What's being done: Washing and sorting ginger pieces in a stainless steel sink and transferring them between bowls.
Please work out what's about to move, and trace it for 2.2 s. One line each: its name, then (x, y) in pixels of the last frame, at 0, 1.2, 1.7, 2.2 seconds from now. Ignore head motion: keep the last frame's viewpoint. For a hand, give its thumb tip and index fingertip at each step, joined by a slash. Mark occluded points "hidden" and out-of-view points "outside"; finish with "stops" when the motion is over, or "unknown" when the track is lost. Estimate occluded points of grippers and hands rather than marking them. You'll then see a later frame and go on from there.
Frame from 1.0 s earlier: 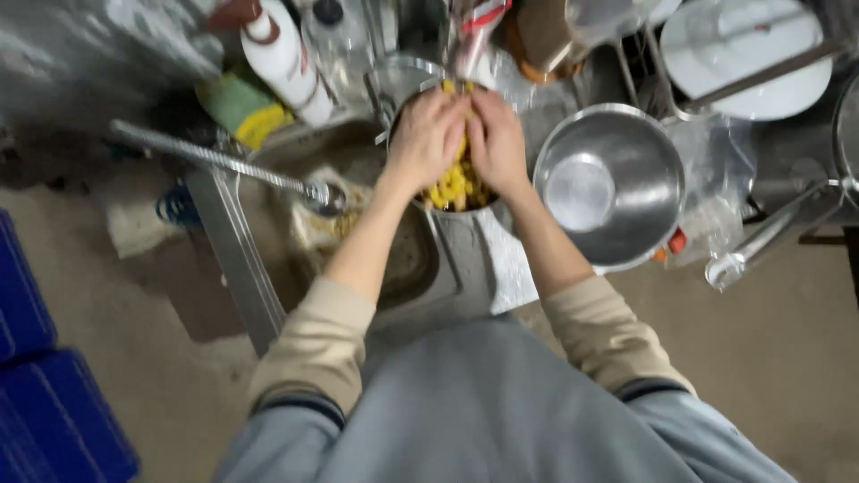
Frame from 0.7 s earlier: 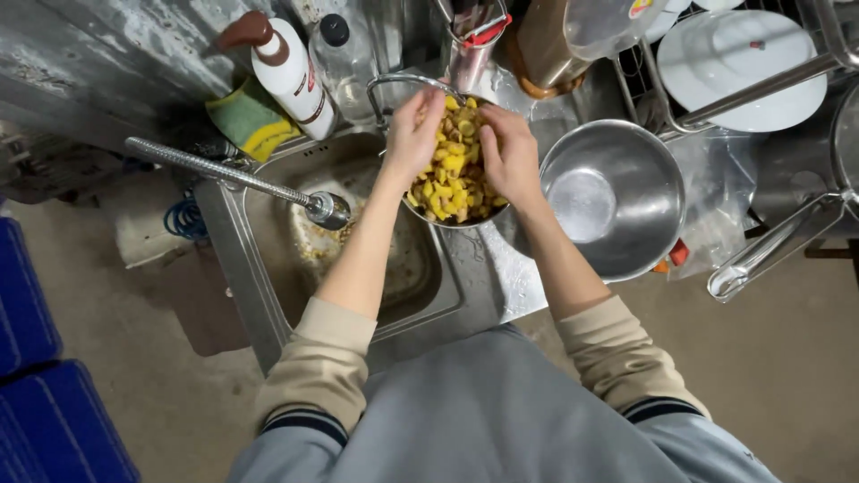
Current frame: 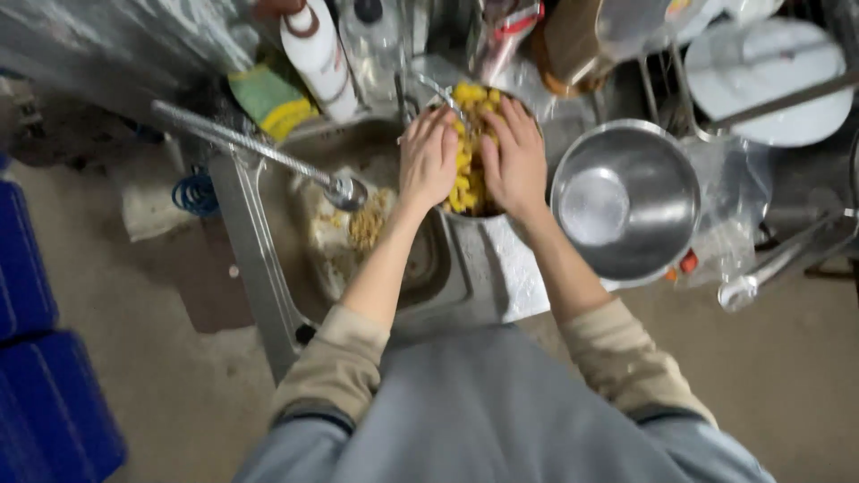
yellow ginger pieces: (468, 156) (483, 173) (481, 188) (484, 179)
left hand: (456, 128)/(458, 104) (490, 170)/(492, 146) (455, 138)/(468, 132) (479, 145)/(486, 145)
right hand: (479, 136)/(481, 106) (506, 149)/(496, 137) (496, 136)/(493, 124) (493, 137)/(485, 132)

